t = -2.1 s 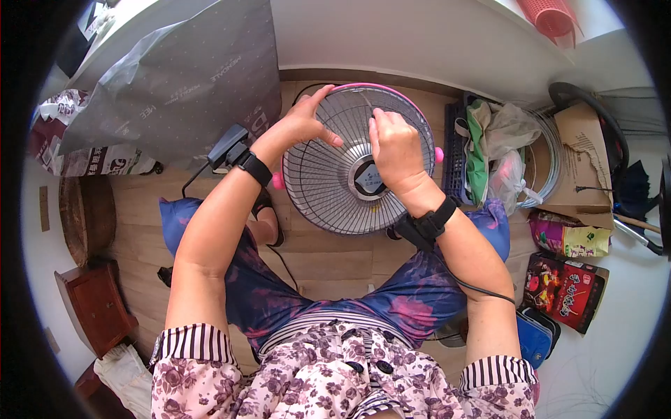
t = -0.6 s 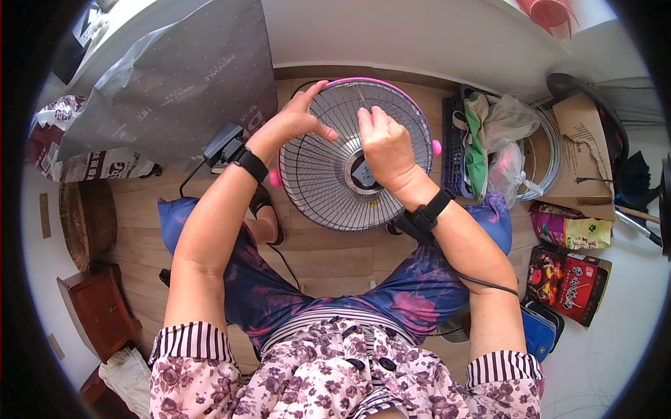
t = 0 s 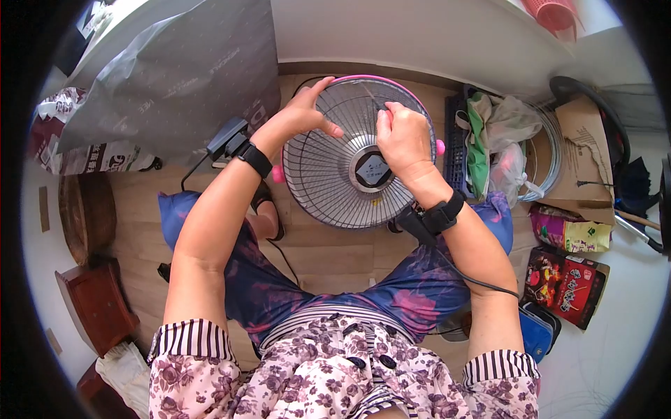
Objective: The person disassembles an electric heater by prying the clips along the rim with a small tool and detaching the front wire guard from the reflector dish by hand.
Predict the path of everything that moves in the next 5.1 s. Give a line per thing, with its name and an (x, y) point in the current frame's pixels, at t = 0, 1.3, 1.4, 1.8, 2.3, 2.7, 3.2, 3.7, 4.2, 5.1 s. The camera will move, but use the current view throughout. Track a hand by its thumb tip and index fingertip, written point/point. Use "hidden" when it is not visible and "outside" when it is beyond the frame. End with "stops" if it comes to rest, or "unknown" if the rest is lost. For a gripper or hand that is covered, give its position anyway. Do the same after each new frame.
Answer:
screwdriver with red and black handle: (381, 107) (386, 91) (387, 91) (387, 97) (388, 95) (393, 102) (403, 97) (386, 97) (406, 94) (407, 93)
right hand: (383, 111)/(388, 112) (382, 92)/(389, 99) (384, 93)/(389, 98) (398, 95)/(397, 98) (396, 93)/(394, 96) (400, 97)/(403, 112) (406, 94)/(408, 96) (394, 96)/(394, 97) (405, 98)/(406, 102) (398, 107)/(408, 111)

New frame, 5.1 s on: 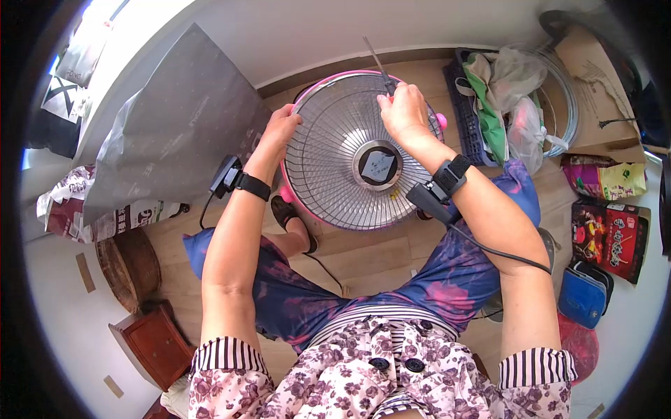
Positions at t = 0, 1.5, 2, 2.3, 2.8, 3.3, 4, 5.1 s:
screwdriver with red and black handle: (386, 80) (384, 124) (395, 123) (389, 129) (381, 140) (429, 113) (434, 101) (432, 104)
left hand: (300, 120)/(305, 112) (296, 103)/(302, 102) (292, 103)/(294, 101) (291, 105)/(293, 100) (293, 107)/(297, 103) (289, 116)/(293, 112) (290, 134)/(291, 128) (290, 129)/(289, 120)
right hand: (380, 97)/(394, 97) (376, 163)/(382, 142) (386, 130)/(403, 131) (402, 142)/(404, 136) (384, 156)/(395, 147) (418, 139)/(439, 134) (418, 125)/(435, 119) (414, 128)/(434, 124)

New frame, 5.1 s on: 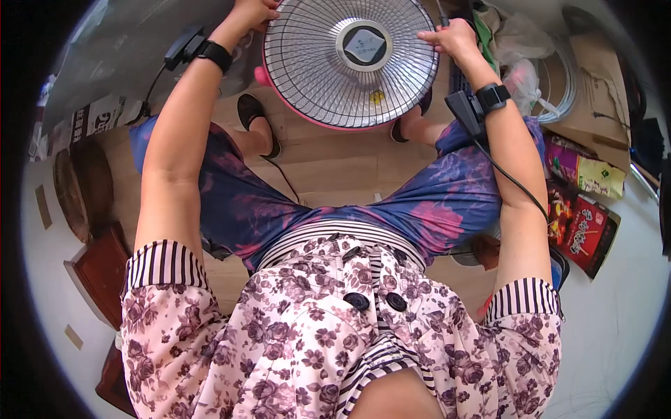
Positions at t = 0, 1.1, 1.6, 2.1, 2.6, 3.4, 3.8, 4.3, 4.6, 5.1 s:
pink electric dish heater with wire guard: (351, 48) (354, 46) (339, 48) (349, 47) (354, 44) (355, 43) (353, 43) (371, 45) (367, 45) (366, 50)
screwdriver with red and black handle: (443, 19) (463, 2) (478, 12) (451, 33) (466, 11) outside outside outside (489, 20) (468, 62)
left hand: (275, 14)/(276, 6) (261, 11)/(266, 6) (260, 13)/(265, 9) (259, 14)/(263, 9) (265, 18)/(271, 9) outside (338, 6)/outside (344, 5)/outside (335, 3)/outside (329, 3)/outside
right hand: (418, 35)/(439, 39) (442, 13)/(460, 15) (458, 30)/(459, 32) (433, 54)/(440, 56) (440, 19)/(453, 28) outside/(419, 3) outside outside/(451, 3) (466, 16)/(467, 31) (442, 52)/(445, 72)

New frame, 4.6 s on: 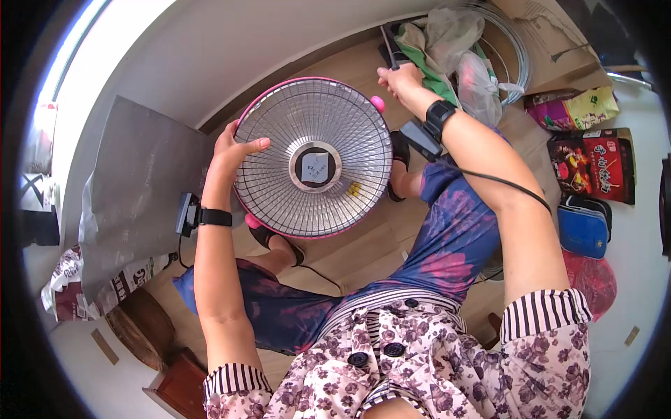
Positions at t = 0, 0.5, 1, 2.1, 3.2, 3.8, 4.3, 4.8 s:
screwdriver with red and black handle: (393, 62) (392, 119) (388, 110) hidden hidden (409, 123) stops
left hand: (268, 142)/(243, 121) (265, 141)/(245, 124) (263, 143)/(245, 128) (252, 172)/(234, 147) (239, 187)/(236, 175) (260, 174)/(239, 155) (253, 173)/(235, 157) (253, 173)/(236, 156)
right hand: (377, 70)/(385, 83) (372, 124)/(388, 135) (366, 125)/(376, 127) (366, 111)/(369, 124) (399, 122)/(400, 130) (378, 91)/(362, 101) (429, 41)/(396, 26) (337, 123)/(337, 89)

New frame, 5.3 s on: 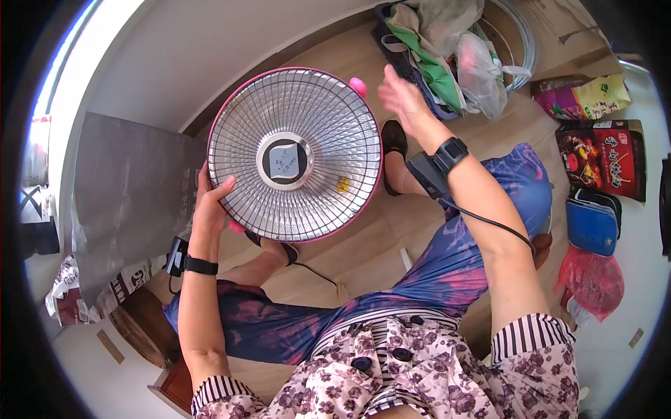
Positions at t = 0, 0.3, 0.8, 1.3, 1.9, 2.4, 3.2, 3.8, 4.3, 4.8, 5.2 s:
pink electric dish heater with wire guard: (295, 154) (298, 154) (297, 153) (284, 161) (285, 160) (284, 162) (291, 157) (292, 155) (288, 161) (298, 158) (301, 156)
left hand: (233, 178)/(215, 159) (232, 179)/(216, 160) (237, 178)/(217, 159) (234, 184)/(211, 152) (208, 175)/(216, 168) (213, 176)/(216, 171) (120, 199)/(115, 152) (201, 172)/(199, 131) (253, 172)/(209, 151) (249, 175)/(214, 154) (247, 175)/(215, 153)
right hand: (387, 68)/(382, 80) (355, 118)/(344, 116) (352, 122)/(348, 113) (360, 115)/(346, 117) (363, 115)/(351, 114) (363, 115)/(351, 113) (351, 123)/(347, 114) (351, 122)/(345, 115) (352, 119)/(345, 113) (392, 102)/(355, 112) (362, 120)/(345, 124)

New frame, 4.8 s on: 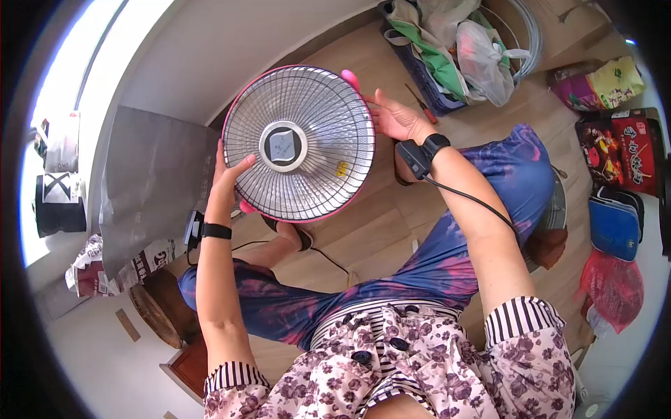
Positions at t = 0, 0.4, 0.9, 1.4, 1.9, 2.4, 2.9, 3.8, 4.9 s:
pink electric dish heater with wire guard: (298, 144) (301, 142) (306, 146) (307, 150) (307, 147) (310, 150) (309, 149) (301, 140) (292, 146)
left hand: (253, 157)/(227, 141) (252, 157)/(228, 140) (250, 156)/(231, 143) (241, 152)/(246, 152) (242, 153)/(251, 153) (241, 154)/(245, 152) (244, 154)/(235, 148) (252, 165)/(227, 150) (214, 112)/(235, 111)
right hand: (381, 88)/(354, 102) (353, 107)/(343, 113) (363, 105)/(366, 107) (360, 103)/(359, 107) (364, 104)/(362, 105) (368, 104)/(363, 108) (359, 101)/(348, 110) (354, 107)/(341, 99) (352, 100)/(343, 107)

